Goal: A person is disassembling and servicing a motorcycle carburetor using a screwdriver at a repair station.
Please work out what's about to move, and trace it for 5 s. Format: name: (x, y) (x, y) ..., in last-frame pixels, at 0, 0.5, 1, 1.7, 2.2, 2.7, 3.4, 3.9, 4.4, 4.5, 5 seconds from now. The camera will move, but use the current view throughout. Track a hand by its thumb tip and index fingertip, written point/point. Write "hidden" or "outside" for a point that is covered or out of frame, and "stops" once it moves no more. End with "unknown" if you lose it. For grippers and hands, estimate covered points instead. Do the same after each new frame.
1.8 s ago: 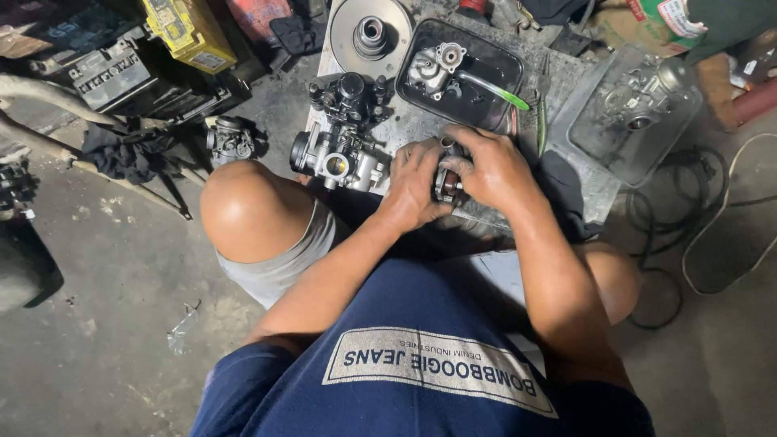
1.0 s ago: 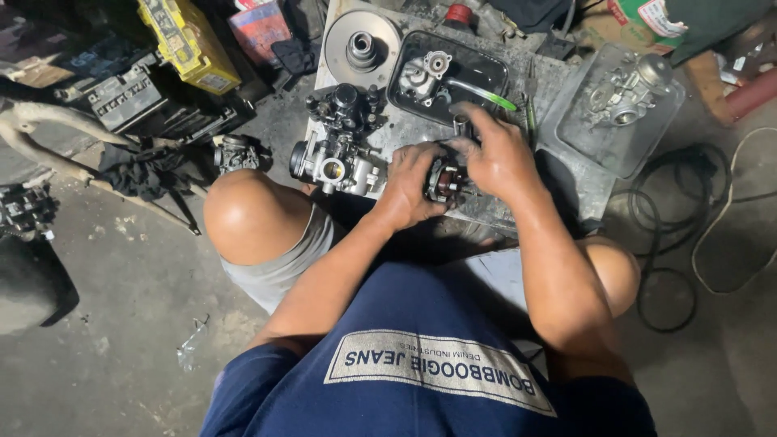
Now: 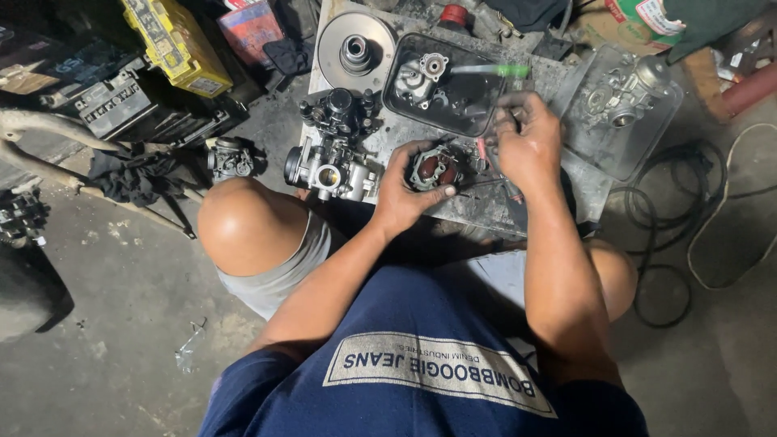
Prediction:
small metal cylinder: (479, 117) (463, 115) stops
right hand: (507, 112)/(503, 106) (473, 145)/(469, 137) (456, 161)/(452, 155) (463, 159)/(459, 155) (466, 157)/(461, 155) (461, 159)/(455, 157) (469, 153)/(463, 146) (476, 155)/(480, 142) (475, 153)/(476, 144) (467, 163)/(465, 153) (459, 187)/(458, 160)

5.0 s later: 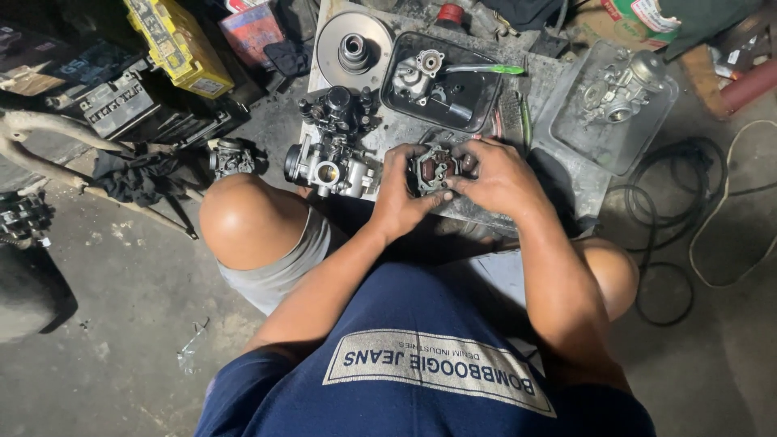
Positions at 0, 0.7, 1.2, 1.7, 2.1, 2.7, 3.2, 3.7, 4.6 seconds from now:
reddish-brown carburetor float: (438, 168) (438, 163) (440, 164) (441, 164) (441, 163) (449, 154) (465, 157) (466, 151) (468, 143)
left hand: (452, 197)/(422, 147) (446, 197)/(420, 161) (447, 196)/(424, 159) (447, 194)/(427, 155) (447, 196)/(428, 154) (446, 194)/(428, 153) (435, 190)/(406, 145) (439, 194)/(414, 146) (441, 196)/(416, 150)
right hand: (456, 183)/(455, 157) (452, 183)/(455, 162) (453, 184)/(454, 158) (454, 181)/(458, 151) (456, 174)/(454, 156) (469, 166)/(466, 149) (484, 167)/(486, 154) (477, 165)/(483, 151) (476, 160)/(487, 145)

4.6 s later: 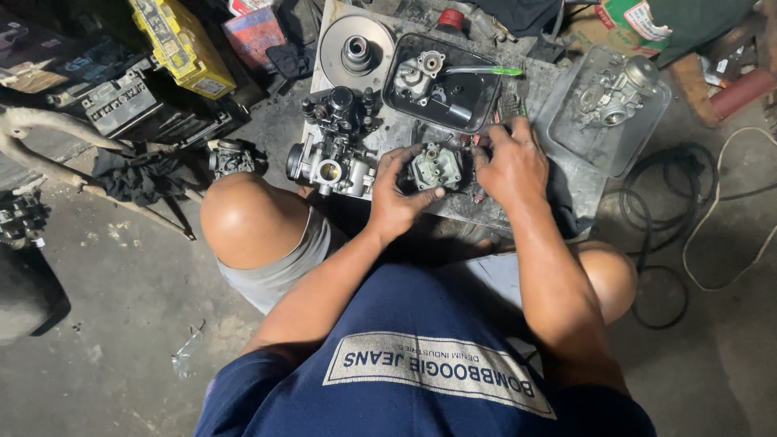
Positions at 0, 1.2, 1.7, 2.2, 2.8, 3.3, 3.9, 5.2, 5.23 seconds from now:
grey carburetor body with hose: (435, 168) (433, 149) (435, 151) (444, 147) (451, 149) (457, 150) (455, 144) (456, 165) (456, 165)
left hand: (443, 193)/(418, 148) (406, 142)/(409, 154) (394, 132)/(413, 147) (410, 152)/(418, 162) (422, 154)/(425, 168) (425, 161)/(429, 166) (446, 177)/(417, 146) (435, 168)/(428, 154) (434, 167)/(428, 154)
right hand: (477, 158)/(488, 143) (455, 149)/(458, 134) (456, 142)/(462, 131) (466, 131)/(471, 128) (481, 118)/(480, 132) (485, 118)/(484, 142) (481, 114)/(479, 142) (474, 123)/(482, 161) (473, 121)/(482, 161)

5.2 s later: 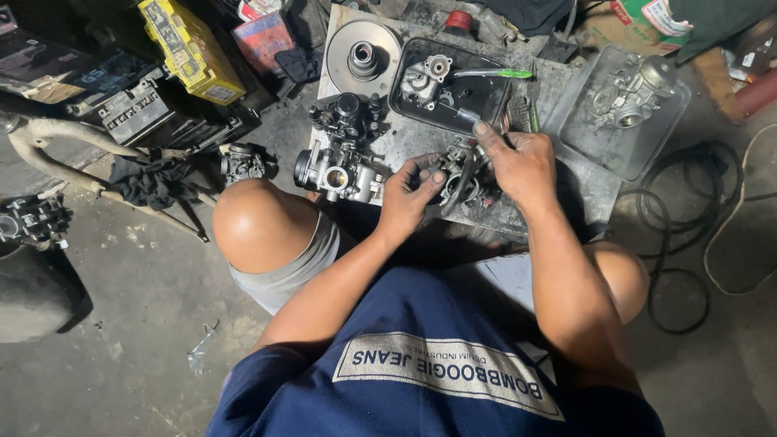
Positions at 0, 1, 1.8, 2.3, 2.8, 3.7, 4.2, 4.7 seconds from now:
grey carburetor body with hose: (464, 172) (458, 175) (458, 154) (450, 114) (432, 52) (414, 45) (414, 50) (417, 55)
green-handled toothbrush: (490, 73) (490, 73) (490, 73) (490, 73) (493, 72) (496, 70) (506, 77) (526, 60)
left hand: (441, 175)/(435, 160) (441, 177)/(440, 158) (436, 163)/(433, 136) (450, 122)/(431, 97) (444, 61)/(410, 25) (413, 60)/(378, 47) (425, 67)/(387, 40) (434, 71)/(387, 35)
right hand: (480, 128)/(490, 167) (475, 129)/(487, 165) (496, 127)/(501, 156) (486, 112)/(487, 123) (515, 58)/(514, 65) (485, 88)/(490, 72) (508, 98)/(510, 85) (546, 68)/(544, 62)

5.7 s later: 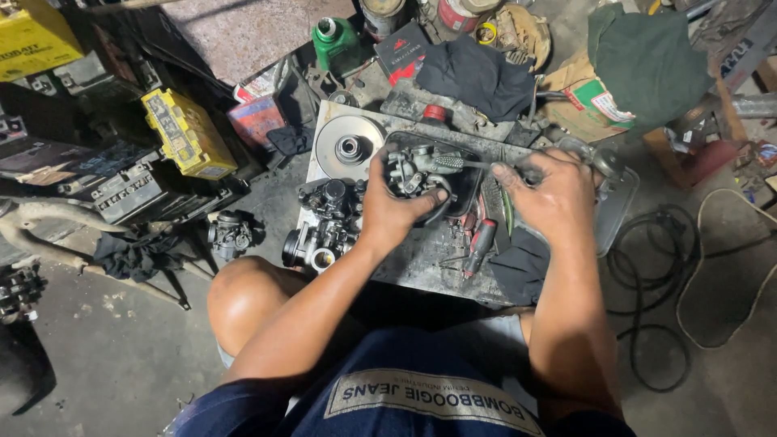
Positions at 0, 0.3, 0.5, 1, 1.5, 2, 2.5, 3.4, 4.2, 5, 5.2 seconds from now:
right hand: (495, 168)/(518, 170) (476, 173)/(501, 170) (481, 170)/(506, 169) (471, 177)/(496, 174) (491, 166)/(505, 173) (501, 169)/(532, 167) (486, 169)/(508, 172) (487, 173)/(509, 173) (484, 174)/(505, 179) (491, 175)/(515, 180) (502, 172)/(523, 179)

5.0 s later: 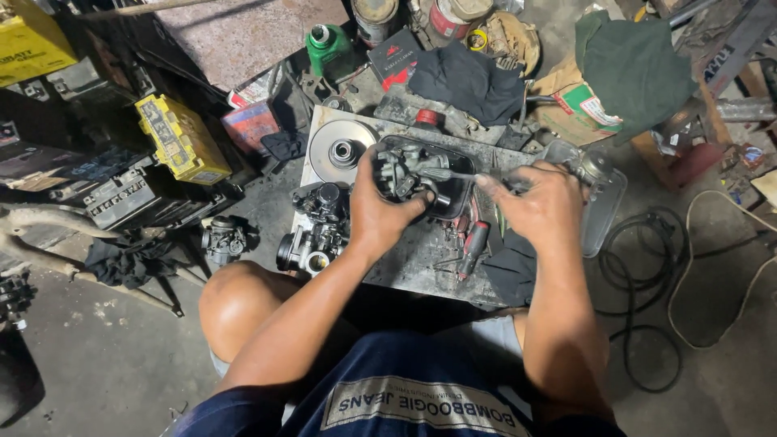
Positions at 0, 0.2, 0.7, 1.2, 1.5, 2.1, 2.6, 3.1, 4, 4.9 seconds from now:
green-handled toothbrush: (474, 177) (485, 173) (476, 178) (467, 177) (476, 172) (470, 177) (497, 169) (476, 181) (507, 162) (474, 178)
left hand: (434, 198)/(377, 145) (433, 196)/(375, 145) (435, 197)/(378, 145) (434, 197)/(378, 147) (433, 195)/(375, 146) (437, 203)/(384, 148) (429, 201)/(379, 149) (422, 194)/(371, 147) (423, 191)/(370, 150) (429, 199)/(395, 166)
right hand: (482, 177)/(506, 182) (493, 174)/(514, 181) (485, 178)/(507, 181) (470, 177)/(491, 180) (484, 174)/(505, 176) (471, 177)/(494, 175) (501, 173)/(530, 169) (483, 187)/(502, 176) (516, 173)/(532, 170) (488, 181)/(504, 173)

